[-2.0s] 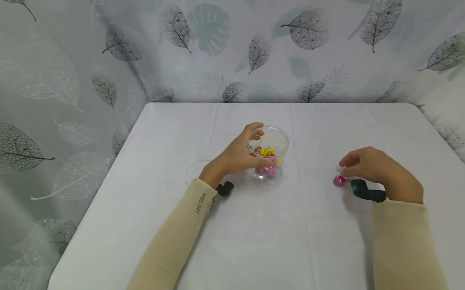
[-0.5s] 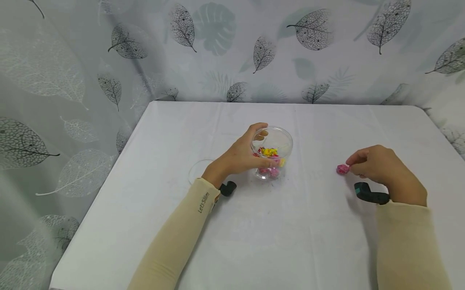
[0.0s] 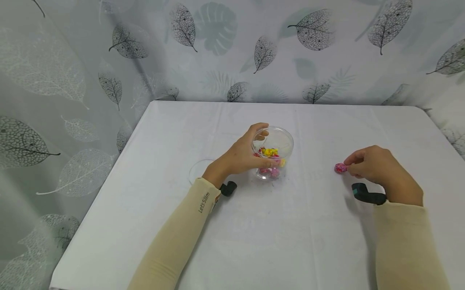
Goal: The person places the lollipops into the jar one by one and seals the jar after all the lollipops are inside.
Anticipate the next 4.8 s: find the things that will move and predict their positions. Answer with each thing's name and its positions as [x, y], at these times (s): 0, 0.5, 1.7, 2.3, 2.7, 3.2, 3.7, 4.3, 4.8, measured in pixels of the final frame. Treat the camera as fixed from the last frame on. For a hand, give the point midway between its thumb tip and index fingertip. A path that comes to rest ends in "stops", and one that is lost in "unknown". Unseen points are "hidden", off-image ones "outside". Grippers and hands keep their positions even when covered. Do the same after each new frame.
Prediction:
pink wrapped lollipop: [341, 168] [341, 167] [331, 141] [323, 137] [318, 135] [314, 134] [301, 135] [290, 140] [285, 143]
right hand: [349, 168] [350, 167] [339, 143] [332, 139] [328, 137] [324, 135] [310, 137] [299, 141] [293, 144]

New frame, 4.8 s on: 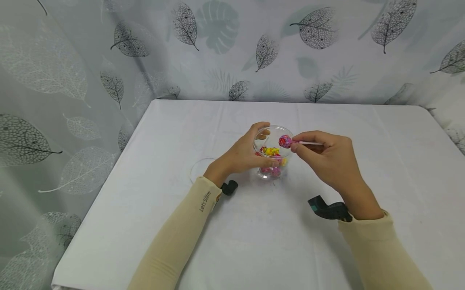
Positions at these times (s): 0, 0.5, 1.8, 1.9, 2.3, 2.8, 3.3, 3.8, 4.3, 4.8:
left hand: [277, 142] [277, 142] [277, 142] [277, 142] [277, 142] [278, 142] [268, 132] [238, 109] [222, 107] [231, 153]
right hand: [295, 143] [292, 145] [288, 147] [288, 147] [288, 142] [289, 142] [298, 140] [341, 109] [359, 105] [322, 117]

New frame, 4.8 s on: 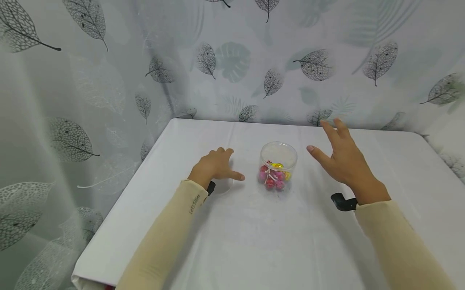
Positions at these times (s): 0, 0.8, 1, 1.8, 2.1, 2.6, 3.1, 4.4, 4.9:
clear round plastic jar lid: [221, 184] [223, 182] [224, 180] [239, 157] [241, 150] [246, 142] [250, 138] [279, 148] [283, 150]
left hand: [240, 163] [236, 173] [238, 171] [247, 156] [248, 149] [246, 144] [247, 142] [274, 157] [279, 160]
right hand: [318, 134] [291, 147] [288, 148] [283, 152] [282, 154] stops

